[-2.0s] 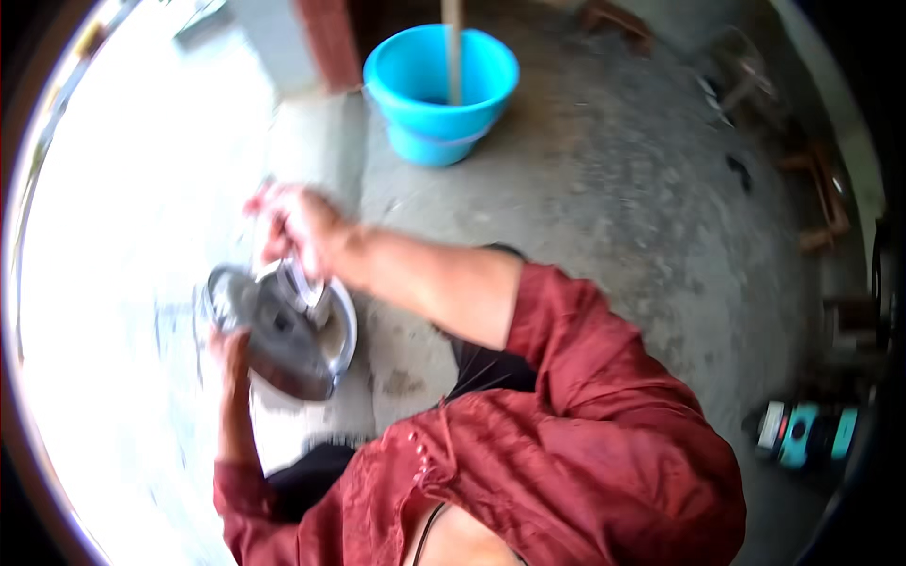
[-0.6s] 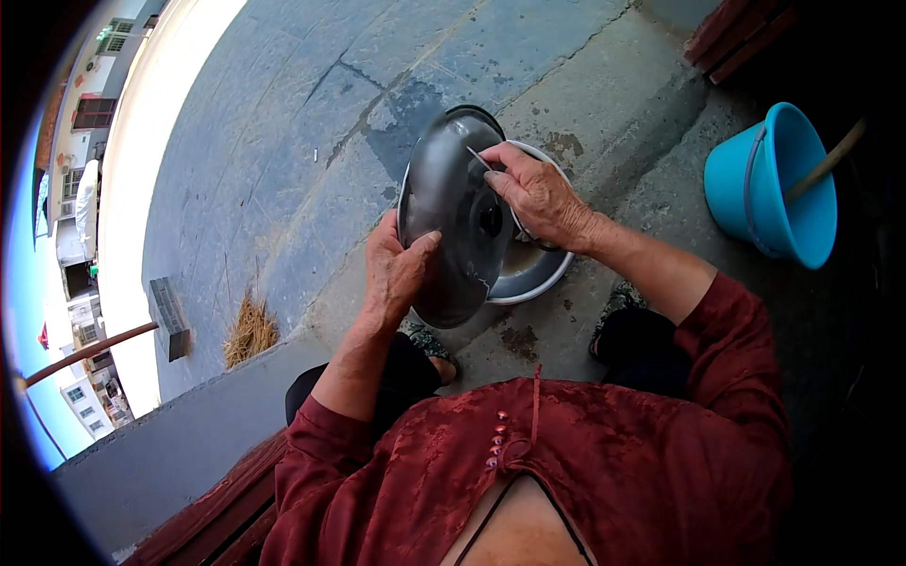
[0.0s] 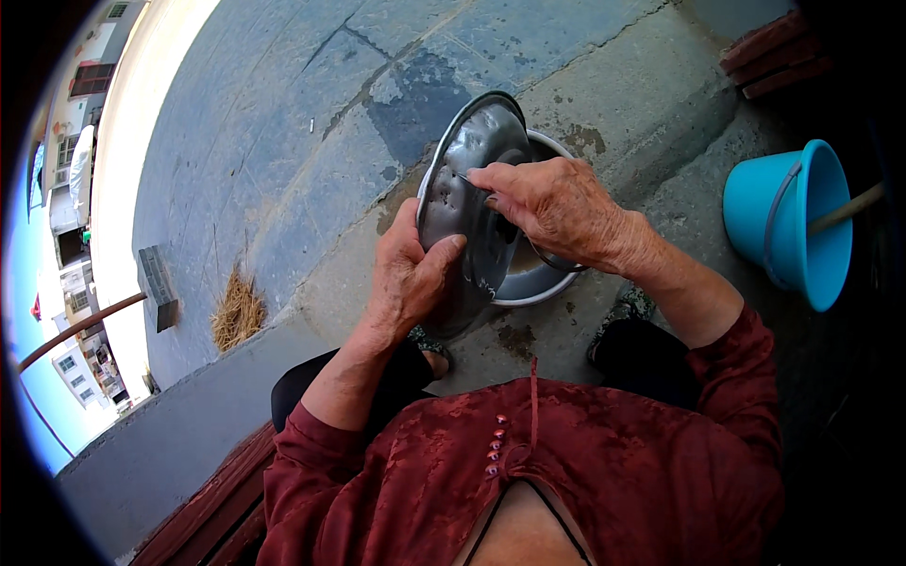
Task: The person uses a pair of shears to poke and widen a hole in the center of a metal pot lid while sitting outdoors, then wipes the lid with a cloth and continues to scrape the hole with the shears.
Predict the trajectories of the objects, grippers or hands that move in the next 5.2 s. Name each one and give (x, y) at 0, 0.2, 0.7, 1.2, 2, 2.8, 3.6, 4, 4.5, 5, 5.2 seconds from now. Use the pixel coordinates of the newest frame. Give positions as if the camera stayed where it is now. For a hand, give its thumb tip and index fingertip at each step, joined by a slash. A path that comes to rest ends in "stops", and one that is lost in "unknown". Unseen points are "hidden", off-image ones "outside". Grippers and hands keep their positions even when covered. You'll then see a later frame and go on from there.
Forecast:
dented metal pot lid: (471, 209) (471, 208) (487, 207) (499, 198) (505, 202) (502, 209) (498, 215) (492, 214) stops
loop-handled metal shears: (524, 226) (522, 233) (532, 223) (551, 246) (554, 251) (552, 252) (550, 259) (541, 253) (548, 245) (535, 241) (530, 233)
left hand: (461, 239)/(446, 206) (462, 241)/(448, 209) (486, 249)/(471, 221) (497, 251)/(481, 224) (507, 249)/(491, 219) (501, 242)/(486, 213) (497, 242)/(483, 214) (494, 237)/(475, 213) stops
right hand: (501, 200)/(483, 176) (502, 207)/(481, 181) (525, 205)/(500, 172) (542, 222)/(516, 189) (545, 223)/(523, 191) (528, 214)/(519, 197) (524, 213)/(511, 186) (519, 216)/(505, 194) (521, 206)/(509, 184) (510, 198)/(506, 189) (504, 190)/(496, 179)

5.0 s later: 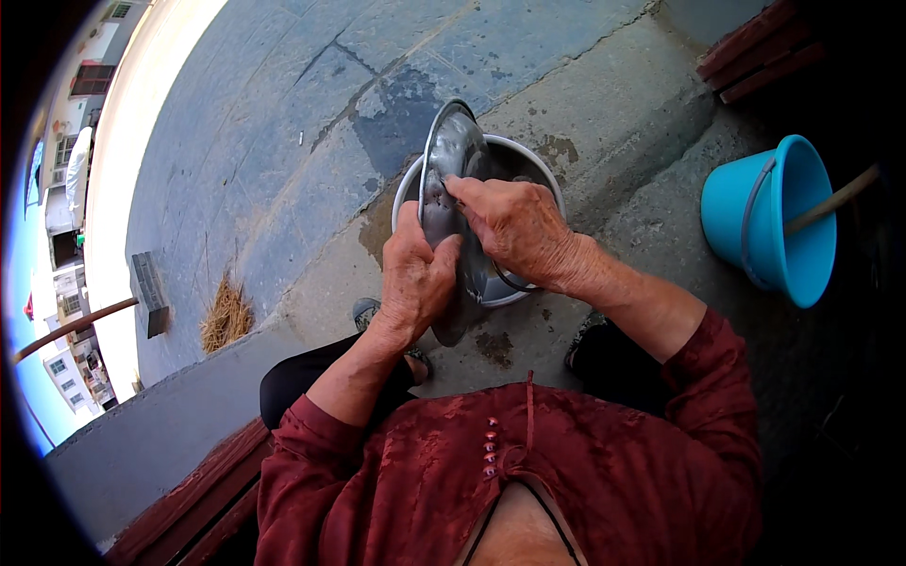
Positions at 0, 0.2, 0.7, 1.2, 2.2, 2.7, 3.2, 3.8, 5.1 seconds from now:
loop-handled metal shears: (495, 241) (491, 233) (495, 236) (495, 234) (492, 258) (492, 264) (490, 264) (481, 264) (488, 192)
right hand: (471, 200)/(468, 192) (465, 193)/(459, 183) (467, 200)/(464, 193) (469, 196)/(461, 181) (472, 229)/(453, 193) (468, 230)/(449, 194) (469, 230)/(448, 198) (458, 232)/(437, 203) (453, 187)/(430, 159)

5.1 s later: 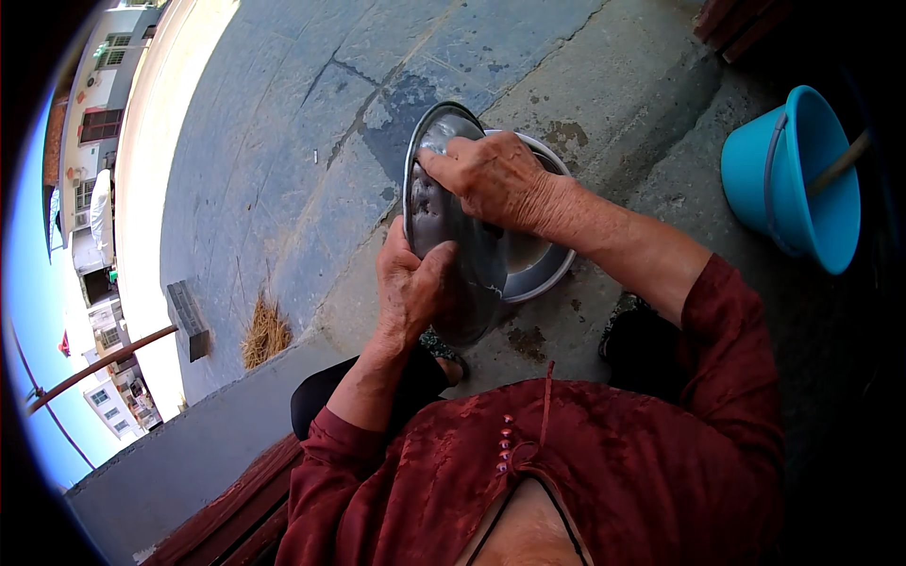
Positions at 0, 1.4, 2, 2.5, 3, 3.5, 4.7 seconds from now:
loop-handled metal shears: (488, 191) (498, 211) (501, 221) (503, 232) (496, 238) (497, 220) (496, 208)
right hand: (453, 191)/(426, 167) (464, 214)/(442, 185) (470, 221)/(443, 191) (466, 222)/(438, 193) (465, 228)/(431, 201) (464, 216)/(437, 192) (464, 212)/(459, 202)

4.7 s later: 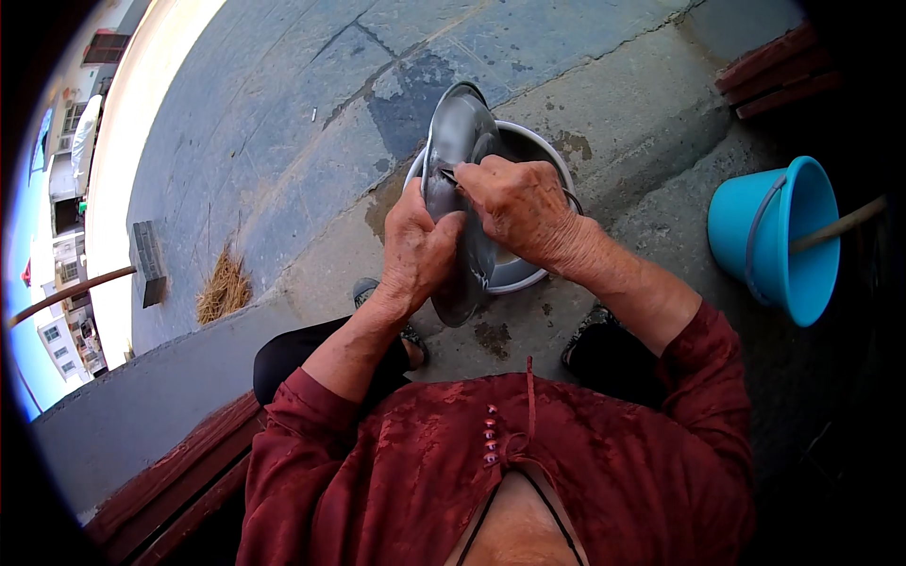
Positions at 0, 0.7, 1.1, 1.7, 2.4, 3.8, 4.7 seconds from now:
loop-handled metal shears: (510, 198) (510, 204) (509, 203) (507, 233) (508, 215) (511, 204) (520, 156)
right hand: (477, 195)/(474, 184) (469, 195)/(476, 194) (468, 189)/(476, 187) (466, 195)/(475, 190) (468, 183)/(479, 178) (473, 167)/(481, 163) (465, 154)/(470, 144)

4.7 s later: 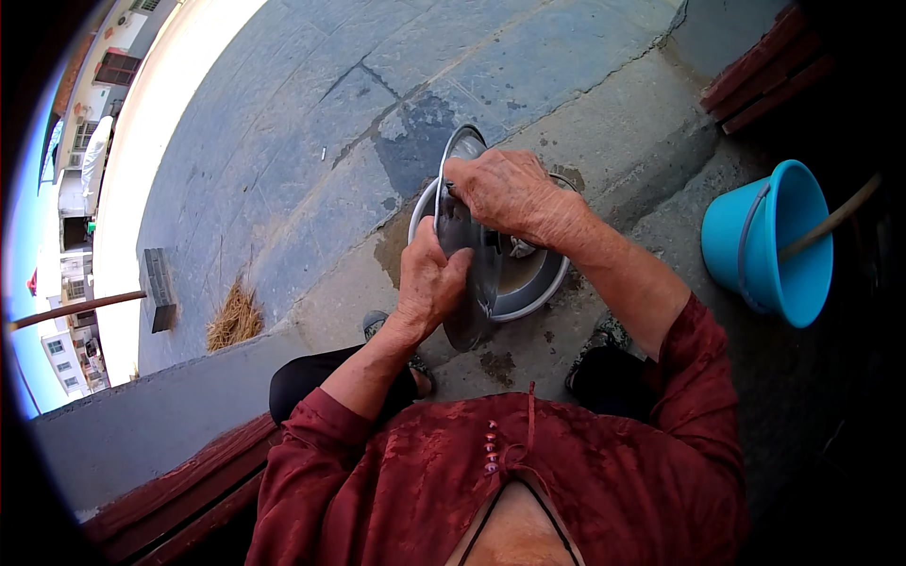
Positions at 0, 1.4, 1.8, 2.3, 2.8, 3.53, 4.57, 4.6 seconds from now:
dented metal pot lid: (467, 238) (469, 241) (470, 241) (473, 239) (456, 232) (431, 242) stops
loop-handled metal shears: (512, 191) (535, 150) (534, 157) (542, 151) (591, 184) stops
wet white cloth: (521, 246) (521, 246) (521, 246) (521, 246) (521, 246) (521, 235) (384, 198) (386, 187)
left hand: (466, 250)/(451, 225) (454, 256)/(448, 228) (457, 259)/(453, 228) (454, 258)/(452, 228) (426, 250)/(421, 227) (403, 256)/(393, 236) (419, 265)/(404, 232) (420, 266)/(404, 234)
right hand: (465, 191)/(469, 182) (467, 178)/(469, 172) (469, 179)/(472, 172) (472, 156)/(479, 150) (580, 158)/(586, 159) (510, 268)/(505, 243) (386, 192)/(384, 176) (389, 180)/(389, 165)

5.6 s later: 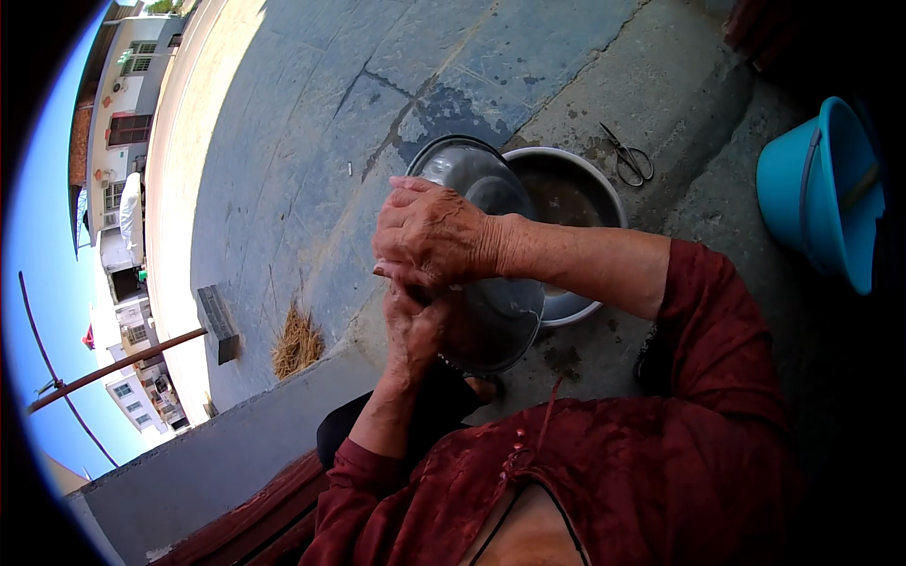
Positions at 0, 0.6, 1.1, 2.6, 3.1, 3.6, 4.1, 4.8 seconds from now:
dented metal pot lid: (474, 269) (471, 251) (465, 252) (468, 248) (466, 248) (469, 244) (469, 241) (480, 239)
loop-handled metal shears: (627, 158) (627, 158) (627, 158) (630, 157) (634, 139) (540, 160) (524, 153) (515, 147)
wet white cloth: (403, 255) (482, 149) (561, 201) (568, 217) stops
left hand: (452, 289)/(430, 257) (455, 293)/(428, 257) (402, 276)/(405, 267) (420, 254)/(404, 238) (417, 251)/(399, 234) (440, 260)/(408, 222) (436, 249)/(407, 207) (474, 259)/(438, 199)
right hand: (386, 265)/(392, 248) (463, 132)/(471, 134) (554, 207)/(553, 197) (632, 171)/(634, 153) (621, 127)/(623, 134) (508, 159)/(518, 168) (496, 152)/(510, 158) (489, 145)/(496, 147)

